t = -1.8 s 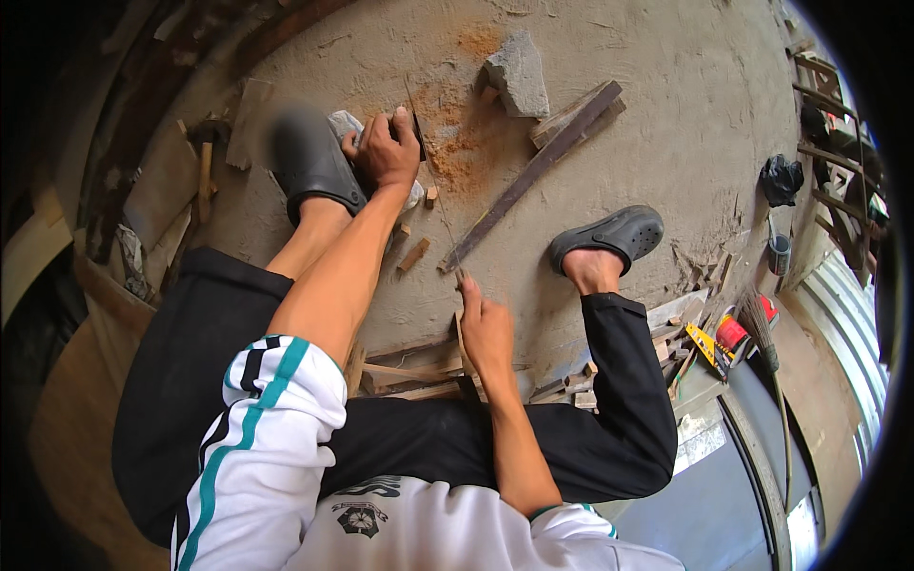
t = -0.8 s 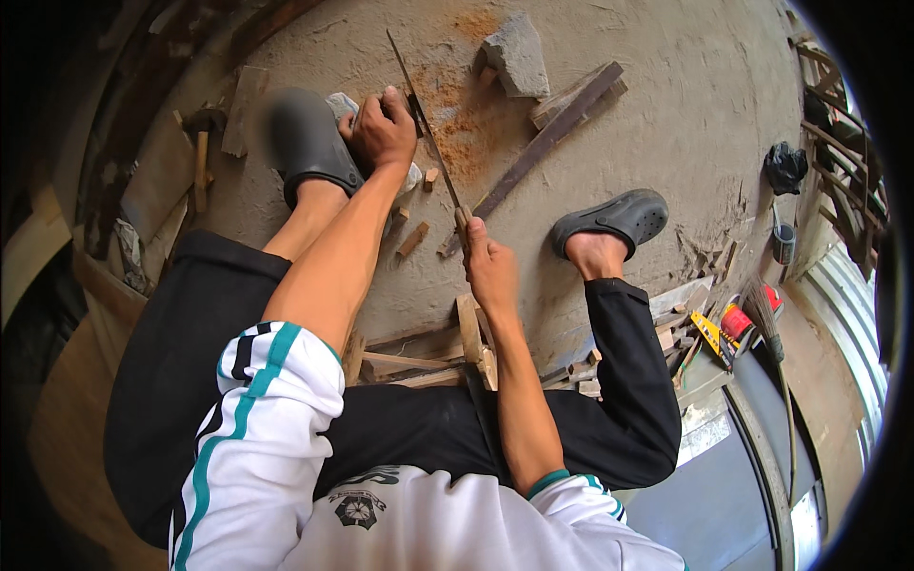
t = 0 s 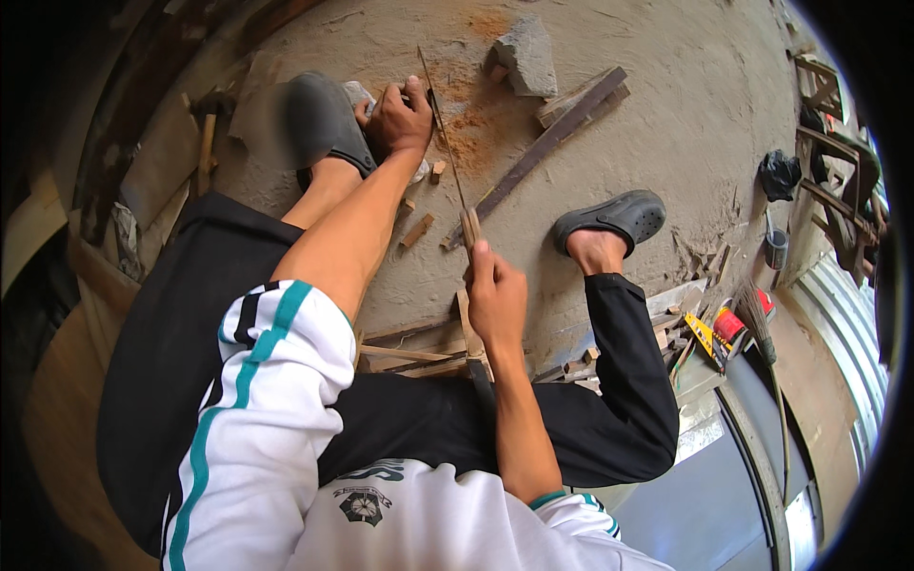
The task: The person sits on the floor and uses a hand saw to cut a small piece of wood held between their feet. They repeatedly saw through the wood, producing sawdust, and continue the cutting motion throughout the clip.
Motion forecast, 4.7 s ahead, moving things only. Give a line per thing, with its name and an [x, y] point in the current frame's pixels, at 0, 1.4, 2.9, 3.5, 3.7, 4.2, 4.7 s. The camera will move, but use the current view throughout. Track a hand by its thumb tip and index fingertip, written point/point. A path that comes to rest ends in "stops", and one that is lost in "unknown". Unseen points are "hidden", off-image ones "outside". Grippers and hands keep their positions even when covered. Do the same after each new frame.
hand saw: [456, 174] [458, 217] [447, 157] [448, 161] [446, 147] [456, 179] [452, 167]
right hand: [478, 239]/[470, 271] [472, 264]/[465, 287] [463, 217]/[454, 243] [463, 227]/[456, 260] [463, 210]/[458, 247] [471, 242]/[468, 281] [469, 231]/[464, 264]

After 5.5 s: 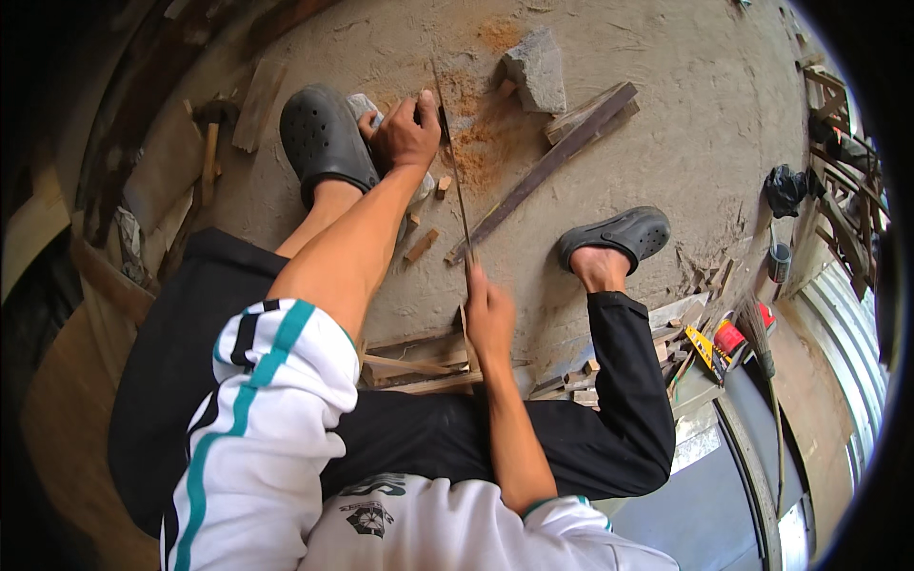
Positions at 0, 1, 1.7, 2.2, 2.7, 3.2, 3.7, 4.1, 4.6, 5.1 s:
hand saw: [461, 204] [460, 182] [459, 155] [467, 214] [460, 139] [465, 185] [465, 188] [465, 178] [469, 175] [470, 194]
right hand: [475, 259]/[469, 294] [476, 244]/[471, 271] [479, 222]/[474, 259] [480, 256]/[474, 283] [476, 223]/[471, 254] [481, 245]/[474, 275] [483, 242]/[477, 279] [481, 231]/[477, 268] [489, 246]/[483, 280] [479, 257]/[476, 292]

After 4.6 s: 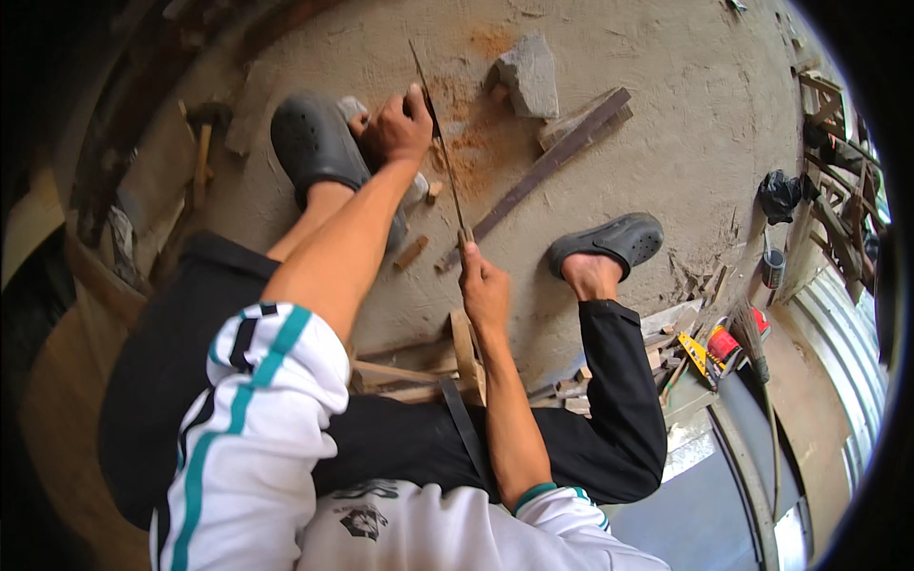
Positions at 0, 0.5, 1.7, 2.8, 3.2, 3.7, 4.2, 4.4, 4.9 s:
hand saw: [450, 180] [451, 199] [450, 188] [441, 175] [449, 188] [452, 207] [454, 192] stops
left hand: [415, 85]/[405, 106] [422, 92]/[408, 110] [433, 99]/[421, 116] [427, 97]/[412, 110] [432, 98]/[418, 112] [430, 97]/[418, 112] [435, 100]/[423, 111] [433, 96]/[425, 102] [430, 92]/[417, 99]
right hand: [471, 250]/[466, 284] [461, 262]/[459, 297] [461, 247]/[454, 285] [450, 230]/[444, 267] [459, 246]/[446, 284] [461, 264]/[452, 303] [469, 251]/[453, 292] [471, 245]/[455, 288] [458, 248]/[447, 286]

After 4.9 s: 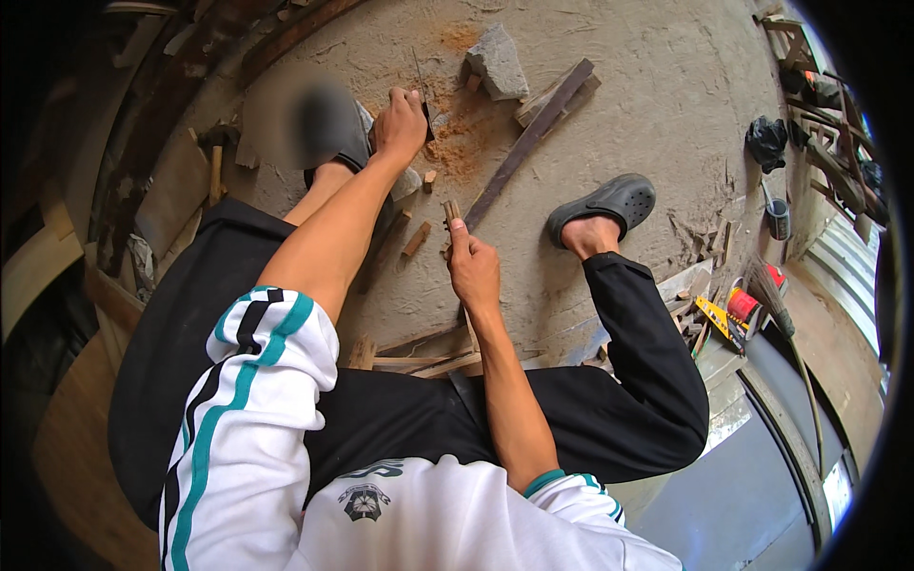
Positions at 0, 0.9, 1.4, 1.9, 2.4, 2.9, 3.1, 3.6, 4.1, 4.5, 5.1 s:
hand saw: [443, 171] [444, 172] [447, 176] [447, 207] [441, 182] [443, 149] [445, 191] [442, 162] [452, 203] [443, 176] [452, 185]
left hand: [416, 90]/[406, 99] [420, 90]/[411, 110] [425, 94]/[419, 123] [420, 92]/[411, 111] stops
right hand: [458, 220]/[453, 261] [460, 223]/[453, 263] [464, 230]/[455, 270] [464, 258]/[456, 300] [457, 226]/[454, 264] [457, 202]/[451, 240] [461, 236]/[454, 275] [464, 217]/[460, 255] [466, 239]/[463, 276] [461, 219]/[459, 258] [466, 222]/[462, 256]

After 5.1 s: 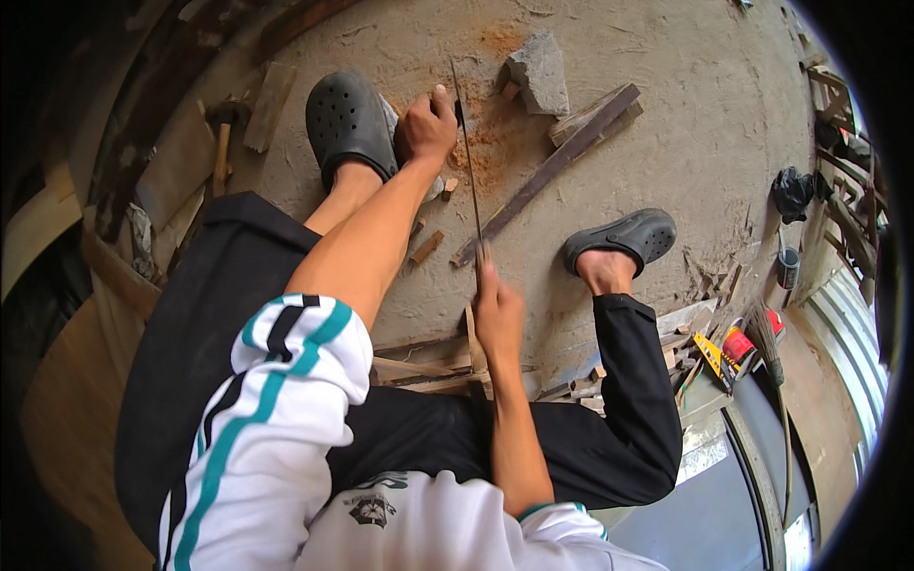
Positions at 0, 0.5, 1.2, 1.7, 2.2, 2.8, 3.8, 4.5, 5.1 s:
hand saw: [474, 200] [477, 146] [474, 140] [476, 177] [470, 189] [467, 216] [466, 201] [467, 216] [457, 142]
metal try square: [457, 114] [471, 117] [467, 118] [465, 119] [460, 119] [463, 117] [465, 116] [466, 114] [473, 196]
right hand: [485, 244]/[474, 274] [482, 205]/[471, 242] [484, 215]/[472, 251] [487, 247]/[477, 282] [483, 238]/[472, 273] [476, 259]/[466, 275] [479, 253]/[467, 282] [475, 253]/[464, 275] [460, 195]/[443, 229]

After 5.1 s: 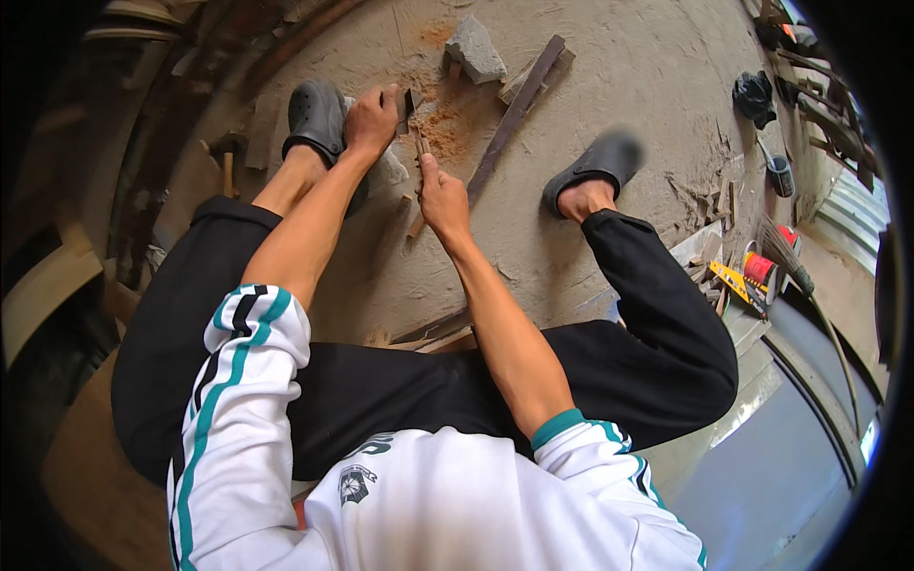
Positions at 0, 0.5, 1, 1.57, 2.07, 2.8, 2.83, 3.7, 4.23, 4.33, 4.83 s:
hand saw: [414, 114] [444, 113] [476, 135] [478, 129] [424, 128] [452, 129] [449, 129] [428, 136] [399, 129] [405, 126] [392, 140]
metal try square: [406, 106] [369, 180] stops
small wood piece: hidden [344, 151] [360, 155] [376, 166] [363, 158] [372, 186] [372, 186] hidden hidden hidden hidden
pale flat concrete block: [376, 147] [376, 147] [376, 147] [371, 147] [369, 147] [363, 155] [359, 156] [368, 153] [371, 167] stops
left hand: [391, 84]/[381, 99] [326, 122]/[323, 137] [346, 155]/[326, 156] [381, 186]/[344, 168] [352, 176]/[334, 165] [357, 174]/[333, 155] [353, 174]/[330, 156] [370, 171]/[340, 148] [353, 162]/[337, 142] [370, 140]/[355, 127] [373, 134]/[364, 123]
right hand: [426, 154]/[423, 193] [452, 158]/[438, 192] [502, 161]/[486, 186] [515, 160]/[498, 194] [448, 161]/[449, 197] [470, 163]/[468, 198] [470, 162]/[468, 197] [447, 168]/[448, 203] [414, 158]/[420, 188] [421, 154]/[427, 184] [407, 161]/[420, 193]

